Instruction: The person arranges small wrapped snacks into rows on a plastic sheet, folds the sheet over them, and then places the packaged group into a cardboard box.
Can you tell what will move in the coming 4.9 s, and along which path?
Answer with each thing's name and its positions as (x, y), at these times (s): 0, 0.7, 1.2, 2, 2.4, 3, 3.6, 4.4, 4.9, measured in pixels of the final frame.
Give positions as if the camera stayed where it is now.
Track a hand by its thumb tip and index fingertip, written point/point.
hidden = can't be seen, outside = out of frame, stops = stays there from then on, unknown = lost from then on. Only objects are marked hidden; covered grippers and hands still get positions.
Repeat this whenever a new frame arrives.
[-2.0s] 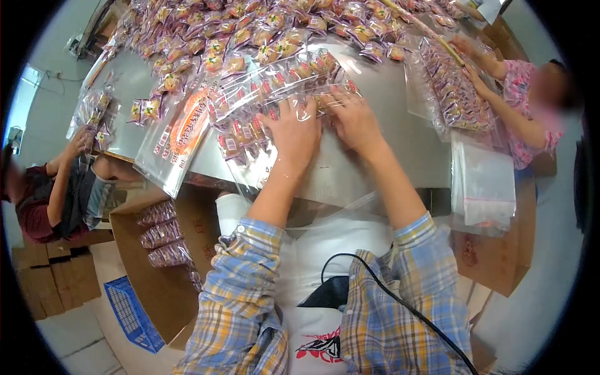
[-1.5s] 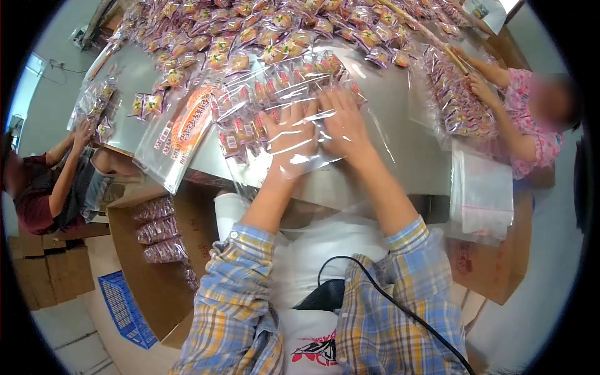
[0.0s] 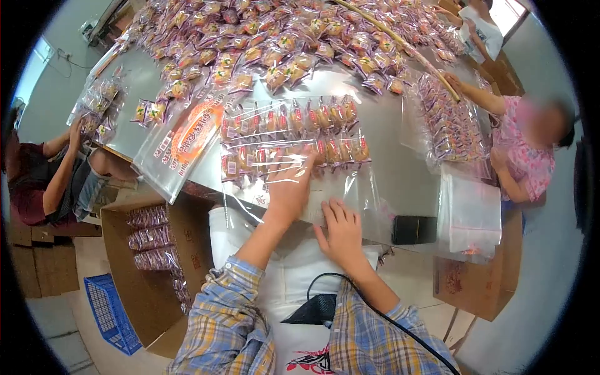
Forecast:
clear plastic bag with rows of snacks: (295, 155) (295, 151) (297, 152) (294, 151) (292, 153) (291, 155) (301, 142) (280, 159) (285, 165)
purple-edged wrapped cake: hidden hidden hidden hidden hidden hidden (404, 137) (324, 189) (282, 208)
left hand: (308, 173)/(313, 154) (294, 185)/(293, 174) (301, 194)/(294, 188) (307, 194)/(301, 192) (307, 193)/(303, 186) (306, 189)/(299, 186) (321, 176)/(317, 167) (267, 217)/(254, 198) (259, 224)/(253, 216)
right hand: (317, 227)/(325, 204) (300, 177)/(300, 165) (303, 204)/(301, 193) (356, 71)/(380, 47) (357, 77)/(370, 55) (366, 75)/(378, 58) (416, 144)/(411, 122) (343, 191)/(328, 158) (291, 214)/(297, 189)

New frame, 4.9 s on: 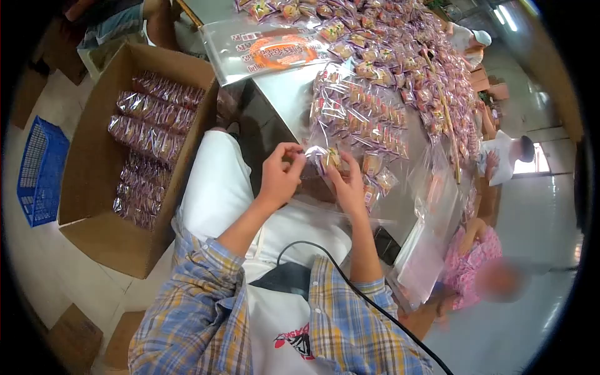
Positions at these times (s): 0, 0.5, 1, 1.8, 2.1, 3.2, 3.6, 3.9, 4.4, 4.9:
purple-edged wrapped cake: (326, 159) (329, 152) (317, 153) (316, 148) (313, 147) (317, 149) (307, 140) stops
purple-edged wrapped cake: (372, 164) (372, 164) (372, 164) (358, 166) (333, 154) (332, 152) (331, 150) (325, 142) stops
purple-edged wrapped cake: (370, 195) (370, 195) (370, 195) (370, 195) (370, 195) (370, 195) (366, 194) (363, 195) (345, 159) (345, 156)
left hand: (305, 158)/(300, 149) (319, 181)/(311, 141) (320, 181)/(311, 143) (320, 164)/(304, 138) (317, 166)/(304, 140) (339, 197)/(339, 164) (336, 184)/(341, 158) (336, 191)/(338, 160) (341, 180)/(353, 156) (340, 175)/(351, 157)
right hand: (326, 170)/(337, 156) (341, 153)/(358, 144) (328, 143)/(331, 138) (357, 164)/(367, 156) (339, 153)/(348, 147) (334, 166)/(344, 148) (351, 185)/(367, 164) (355, 199)/(371, 186) (352, 161)/(352, 151) (362, 177)/(386, 168)

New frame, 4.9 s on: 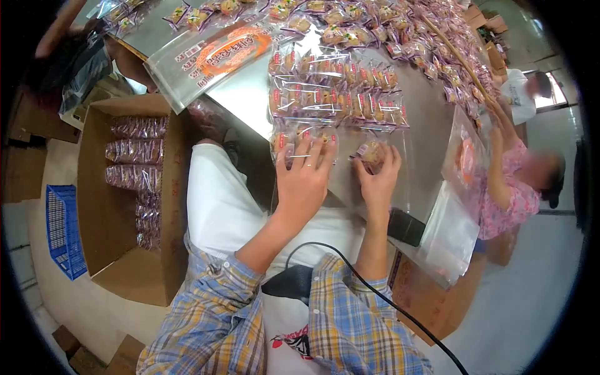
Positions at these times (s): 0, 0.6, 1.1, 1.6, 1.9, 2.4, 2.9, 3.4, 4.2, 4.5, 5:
purple-edged wrapped cake: (324, 144) (314, 133) stops
purple-edged wrapped cake: (371, 155) (345, 149) (331, 138) stops
handful of wrapped cakes: (345, 37) (345, 37) (345, 37) (343, 33) (348, 39) (401, 31) (366, 193) (360, 163) (363, 162) (362, 165) (362, 160)
left hand: (323, 169)/(329, 145) (334, 167)/(345, 145) (328, 159)/(334, 141) (319, 161)/(332, 142) (318, 158)/(333, 143) (319, 158)/(336, 139) (318, 157)/(331, 138) (325, 156)/(337, 131) (327, 159)/(337, 140) stops
right hand: (357, 161)/(382, 143) (337, 164)/(351, 138) (355, 189)/(370, 171) (328, 39)/(363, 19) (332, 43)/(355, 25) (411, 25)/(401, 20) (358, 219)/(361, 181) (345, 193)/(355, 161) (350, 175)/(376, 154) (346, 165)/(353, 148) (346, 141)/(356, 140)

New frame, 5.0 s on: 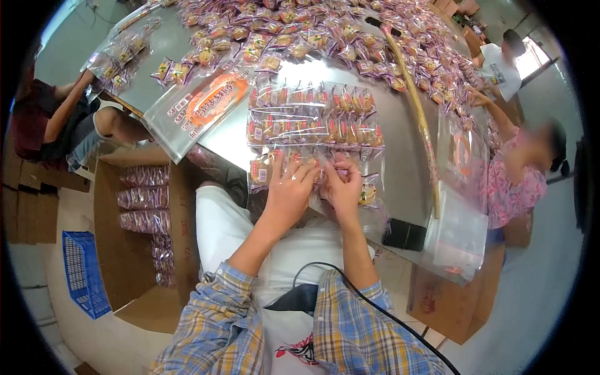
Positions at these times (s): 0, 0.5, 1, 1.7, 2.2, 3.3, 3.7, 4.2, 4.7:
handful of wrapped cakes: (345, 180) (347, 182) (353, 177) (352, 176) (355, 171) (352, 170) (347, 169) (344, 169) (343, 168)
left hand: (308, 185)/(317, 169) (316, 195)/(321, 173) (323, 185)/(326, 170) (332, 189)/(334, 161) (342, 190)/(345, 173) (338, 182)/(337, 164) (312, 201)/(310, 182) (283, 182)/(284, 164) (277, 190)/(244, 177)
right hand: (326, 166)/(336, 162) (329, 169)/(336, 157) (343, 183)/(353, 166) (354, 178)/(365, 164) (351, 188)/(361, 163) (352, 178)/(368, 163) (351, 182)/(372, 165) (337, 183)/(352, 163) (327, 190)/(349, 163)

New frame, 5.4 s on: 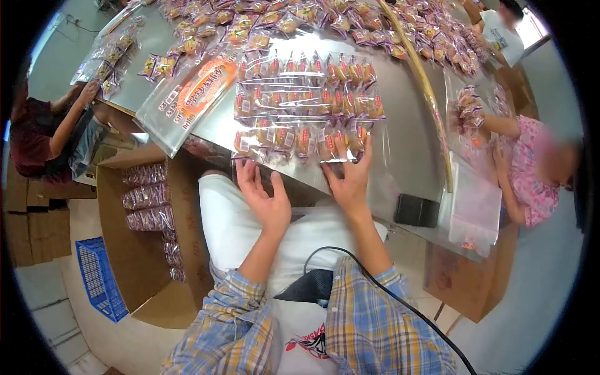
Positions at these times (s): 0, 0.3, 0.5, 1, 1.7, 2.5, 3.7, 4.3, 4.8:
handful of wrapped cakes: (341, 142) (341, 143) (342, 144) (340, 145) (341, 146) (344, 144) (339, 144) (331, 142) (333, 152)
purple-edged wrapped cake: hidden hidden hidden hidden hidden hidden hidden (364, 51) (412, 96)
pair of wrapped cakes: hidden hidden hidden hidden hidden hidden (395, 40) (371, 50) (437, 92)
left hand: (275, 174)/(246, 158) (295, 182)/(298, 167) (287, 166)/(278, 145) (287, 161)/(279, 133) (281, 161)/(278, 134) (337, 167)/(342, 144) (341, 161)/(345, 144) (335, 158)/(339, 143) (335, 171)/(339, 154)
right hand: (323, 165)/(338, 138) (323, 164)/(344, 135) (332, 164)/(348, 136) (328, 162)/(344, 140) (332, 159)/(348, 138) (330, 162)/(361, 134) (381, 38)/(395, 28) (362, 60)/(372, 40) (418, 99)/(441, 81)

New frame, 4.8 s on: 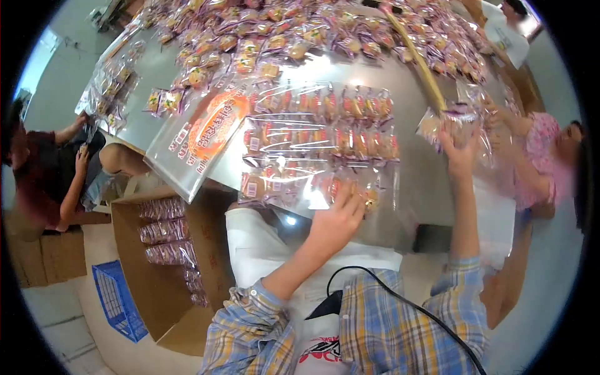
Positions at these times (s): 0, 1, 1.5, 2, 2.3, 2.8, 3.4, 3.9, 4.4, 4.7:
clear plastic bag with rows of snacks: (321, 145) (330, 145) (328, 146) (330, 149) (328, 148) (335, 149) stops
handful of wrapped cakes: (354, 194) (353, 185) (354, 184) stops
purple-edged wrapped cake: (432, 128) (378, 212) (381, 203) (377, 195) (389, 204) (389, 191) (393, 185) stops
pair of wrapped cakes: (457, 124) (369, 245) (372, 239) (378, 237) (400, 236) (418, 228) (432, 215) (440, 197) (438, 196) (431, 192)
left hand: (357, 215)/(360, 198) (357, 203)/(363, 180) (359, 211)/(377, 186) (358, 209)/(366, 193) (352, 209)/(370, 190) (378, 206)/(388, 189) (383, 203)/(396, 187) (388, 200)/(397, 179) (377, 208)/(384, 190) (344, 202)/(351, 185)
right hand: (439, 134)/(460, 111) (350, 253)/(354, 246) (353, 249)/(376, 217) (357, 249)/(389, 216) (370, 245)/(414, 214) (404, 239)/(425, 208) (411, 219)/(439, 194) (410, 204)/(431, 177) (408, 214)/(416, 201) (409, 205)/(425, 187)

